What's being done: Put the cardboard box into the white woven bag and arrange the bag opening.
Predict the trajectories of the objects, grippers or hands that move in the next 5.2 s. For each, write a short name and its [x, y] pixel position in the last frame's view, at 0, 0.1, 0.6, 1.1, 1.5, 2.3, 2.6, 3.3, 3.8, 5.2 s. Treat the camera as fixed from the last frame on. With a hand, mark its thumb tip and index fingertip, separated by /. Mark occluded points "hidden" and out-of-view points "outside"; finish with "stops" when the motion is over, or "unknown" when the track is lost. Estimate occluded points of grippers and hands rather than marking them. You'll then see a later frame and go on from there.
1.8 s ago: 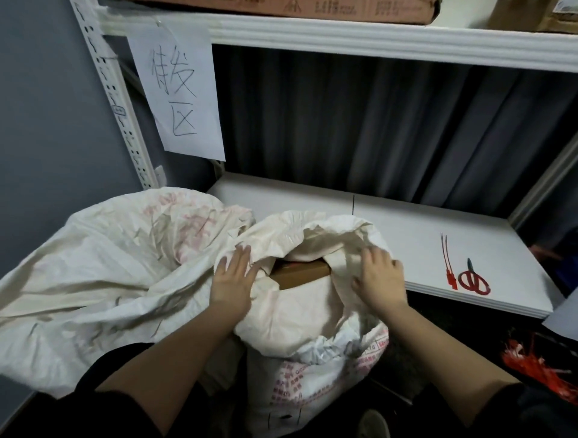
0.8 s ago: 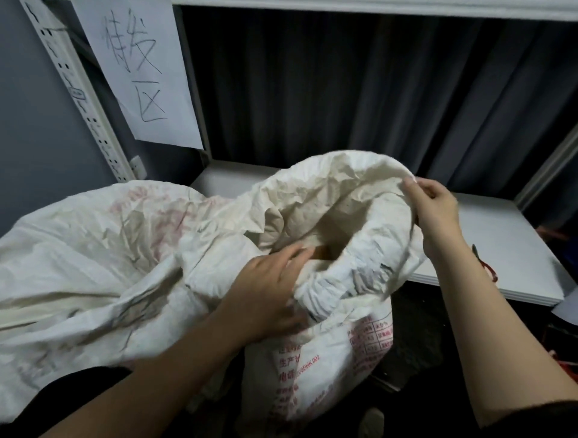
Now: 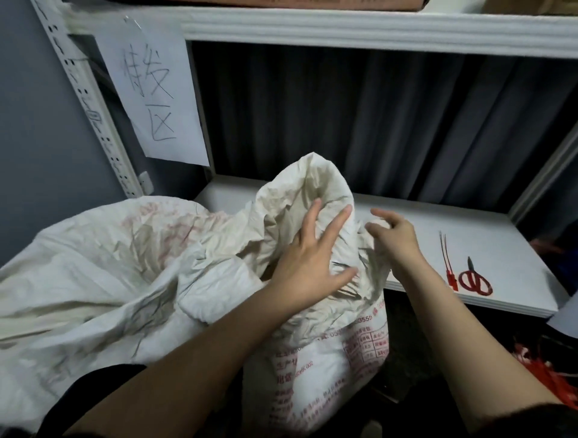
white woven bag with red and blue print: [321, 312] [322, 303] [327, 284] [330, 291] [320, 300] [319, 293] [318, 293] [318, 296] [319, 291] [315, 318]
left hand: [355, 268]/[346, 204] [332, 249]/[331, 194] [343, 219]/[349, 227] [338, 225]/[332, 219] [307, 193]/[304, 202] [261, 232]/[261, 232] [258, 163]/[256, 185] [268, 247]/[249, 218] [245, 217]/[247, 226] [253, 219]/[271, 202]
right hand: [368, 225]/[370, 212] [372, 207]/[372, 191] [386, 107]/[372, 67] [400, 81]/[391, 63] [322, 184]/[308, 179] [402, 116]/[382, 131] [405, 139]/[393, 138] [309, 145]/[318, 166] [365, 110]/[387, 153] [308, 156]/[299, 167]

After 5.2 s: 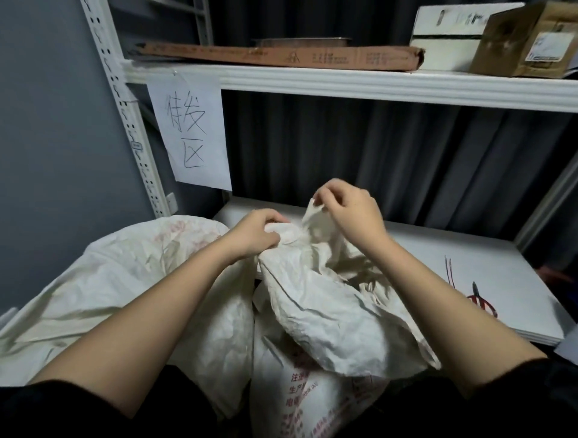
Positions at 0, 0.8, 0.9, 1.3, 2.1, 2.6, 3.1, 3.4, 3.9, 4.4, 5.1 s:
white woven bag with red and blue print: [325, 321] [319, 325] [313, 319] [317, 304] [333, 280] [338, 291] [339, 287] [352, 262] [342, 263] [337, 256] [327, 260]
left hand: [273, 238]/[289, 224] [264, 218]/[284, 195] [255, 213]/[271, 190] [256, 176]/[264, 172] [234, 137]/[244, 103] [264, 163]/[247, 150] [287, 219]/[279, 198] [322, 242]/[302, 219] [261, 260]/[257, 253] [299, 206]/[288, 197] [287, 199]/[293, 203]
right hand: [321, 188]/[313, 196] [296, 240]/[297, 254] [315, 223]/[314, 226] [349, 185]/[346, 185] [375, 192]/[385, 184] [327, 161]/[341, 156] [356, 140]/[345, 131] [388, 51]/[381, 48] [457, 37]/[447, 45] [418, 8]/[437, 28] [337, 38]/[354, 20]

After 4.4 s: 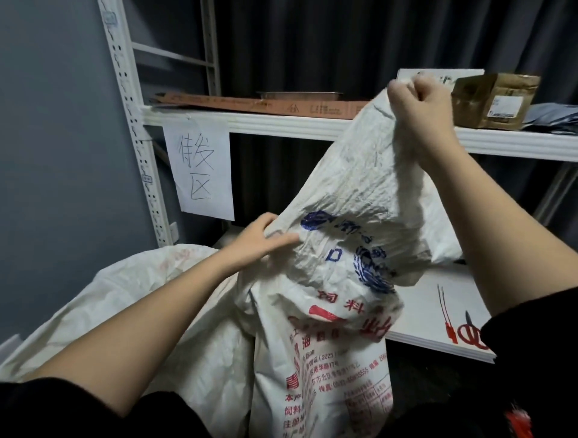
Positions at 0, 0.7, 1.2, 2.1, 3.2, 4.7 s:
white woven bag with red and blue print: [334, 280] [326, 284] [310, 298] [318, 288] [305, 289] [309, 285]
left hand: [300, 236]/[290, 228] [290, 230]/[295, 233] [254, 246]/[259, 240] [318, 254]/[310, 242] [263, 244]/[264, 230] [275, 237]/[275, 228]
right hand: [393, 85]/[408, 101] [331, 105]/[344, 92] [333, 201]/[323, 198] [314, 126]/[313, 117] [332, 161]/[334, 161] [341, 167]/[342, 177]

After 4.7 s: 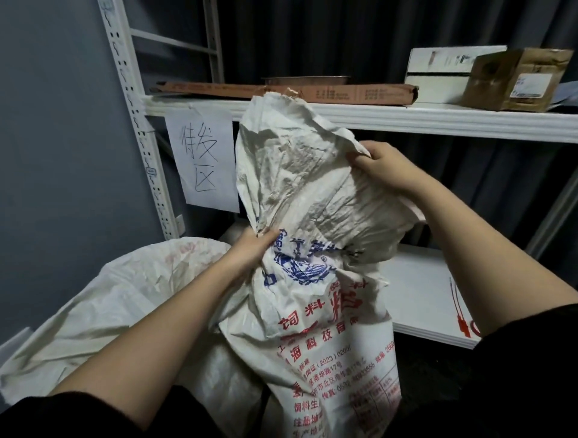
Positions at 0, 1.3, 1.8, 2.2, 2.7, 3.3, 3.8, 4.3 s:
white woven bag with red and blue print: [316, 280] [313, 278] [322, 288] [312, 281] [314, 283] [317, 281] [308, 284] [310, 293]
left hand: [280, 230]/[280, 221] [302, 246]/[298, 234] [314, 247]/[308, 234] [282, 235]/[285, 227] [311, 241]/[305, 254] [305, 243]/[308, 240] [294, 227]/[300, 226] [324, 224]/[315, 221]
right hand: [349, 155]/[351, 166] [346, 151]/[354, 148] [313, 133]/[313, 115] [335, 157]/[352, 113] [351, 142]/[354, 135] [299, 118]/[318, 100] [316, 258]/[312, 253] [319, 225]/[318, 225]

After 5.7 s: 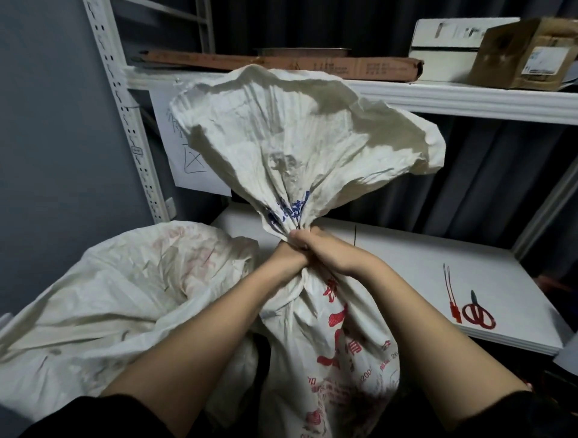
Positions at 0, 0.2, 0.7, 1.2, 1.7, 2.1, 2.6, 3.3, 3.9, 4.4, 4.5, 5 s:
white woven bag with red and blue print: hidden [313, 290] [309, 296] [307, 316] [314, 338] [313, 342] [325, 327] [321, 326] [321, 338] [325, 336] [328, 336] [325, 325]

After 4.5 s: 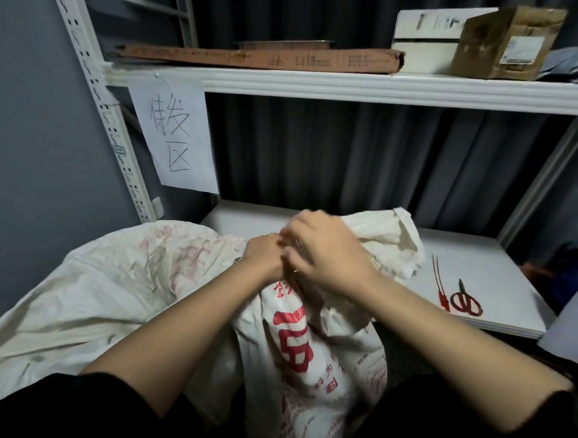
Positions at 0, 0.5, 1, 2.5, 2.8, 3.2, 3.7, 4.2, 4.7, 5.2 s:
white woven bag with red and blue print: [316, 330] [312, 319] [308, 314] [310, 322] [316, 325] [310, 336] [308, 343] [307, 350] [307, 350] [305, 357]
left hand: [292, 249]/[290, 242] [305, 239]/[295, 252] [293, 247]/[290, 254] [291, 267]/[283, 250] [302, 266]/[307, 247] [307, 263]/[308, 251] [297, 268]/[306, 256] [332, 288]/[312, 271] [305, 270]/[299, 266] [301, 271]/[297, 267]
right hand: [287, 244]/[286, 232] [308, 264]/[305, 259] [309, 287]/[290, 257] [330, 229]/[331, 207] [328, 253]/[335, 236] [322, 296]/[318, 265] [311, 312]/[317, 266] [302, 295]/[315, 262] [299, 308]/[311, 266] [314, 313]/[319, 287]

